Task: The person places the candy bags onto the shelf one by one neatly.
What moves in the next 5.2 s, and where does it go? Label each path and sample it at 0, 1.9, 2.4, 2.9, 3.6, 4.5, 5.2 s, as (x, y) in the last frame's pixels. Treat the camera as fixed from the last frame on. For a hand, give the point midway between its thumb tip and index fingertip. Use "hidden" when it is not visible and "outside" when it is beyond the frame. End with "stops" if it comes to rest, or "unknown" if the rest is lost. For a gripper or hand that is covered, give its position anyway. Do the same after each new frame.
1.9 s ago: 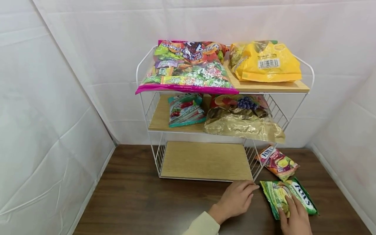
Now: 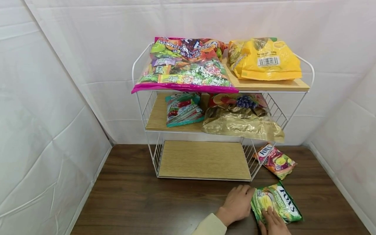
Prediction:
green Fox's candy bag: (276, 203) (263, 204) (259, 202) (248, 201) (228, 190) (204, 181) (188, 176)
left hand: (252, 193) (252, 195) (248, 196) (240, 195) (221, 188) (199, 182) (184, 177)

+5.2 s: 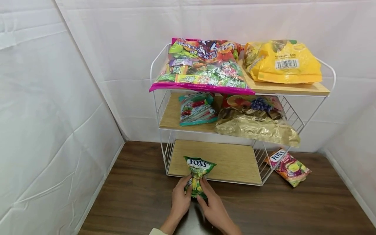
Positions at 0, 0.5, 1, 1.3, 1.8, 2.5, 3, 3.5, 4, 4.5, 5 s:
green Fox's candy bag: (197, 176) (191, 172) (187, 171) (188, 168) (187, 167) (188, 166) (188, 165) (187, 165) (189, 163) (188, 162) (188, 159)
left hand: (193, 176) (187, 174) (184, 172) (184, 170) (184, 169) (186, 175) (186, 176) (183, 174) (183, 170) (185, 181) (187, 180)
right hand: (200, 184) (195, 179) (192, 176) (193, 173) (192, 173) (191, 178) (192, 178) (192, 179) (193, 182) stops

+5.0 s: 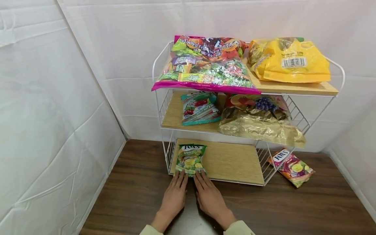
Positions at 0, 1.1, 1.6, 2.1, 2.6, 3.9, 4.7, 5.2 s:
left hand: (189, 180) (189, 177) (189, 175) (189, 174) (189, 172) (206, 180) (229, 191) (243, 197)
right hand: (197, 182) (195, 180) (195, 178) (195, 176) (195, 175) (216, 174) (250, 183) (266, 186)

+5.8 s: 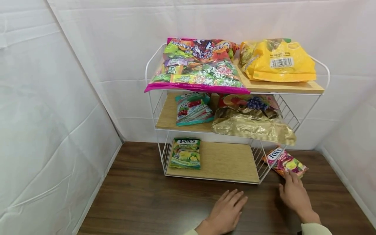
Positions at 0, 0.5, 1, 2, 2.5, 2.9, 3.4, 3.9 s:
pink and orange Fox's Fruits candy bag: (286, 164) (285, 164) (287, 165) hidden hidden (277, 186) stops
left hand: (244, 201) (245, 204) (247, 206) (254, 207) (265, 208) (265, 210) (265, 208) (264, 207)

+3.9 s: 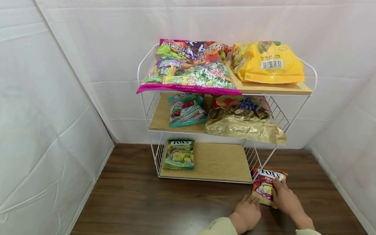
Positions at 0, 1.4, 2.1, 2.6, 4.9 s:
pink and orange Fox's Fruits candy bag: (269, 186) (264, 199) (258, 204) (252, 205) (249, 208)
left hand: (257, 206) (240, 205) (229, 204) (227, 201) (241, 192)
right hand: (271, 182) (263, 196) (255, 206) (247, 211) unknown

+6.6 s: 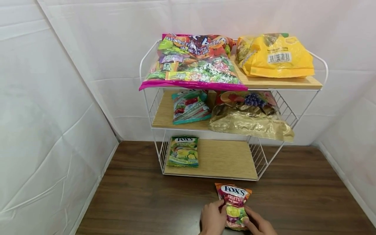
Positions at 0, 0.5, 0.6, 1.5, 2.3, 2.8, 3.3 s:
pink and orange Fox's Fruits candy bag: (234, 205) (232, 205) (232, 204) (231, 202) (228, 194) (227, 187) (226, 181)
left hand: (226, 199) (224, 201) (223, 200) (221, 202) (222, 194) (221, 187) (219, 181)
right hand: (242, 209) (241, 208) (240, 208) (239, 207) (236, 198) (235, 190) (233, 185)

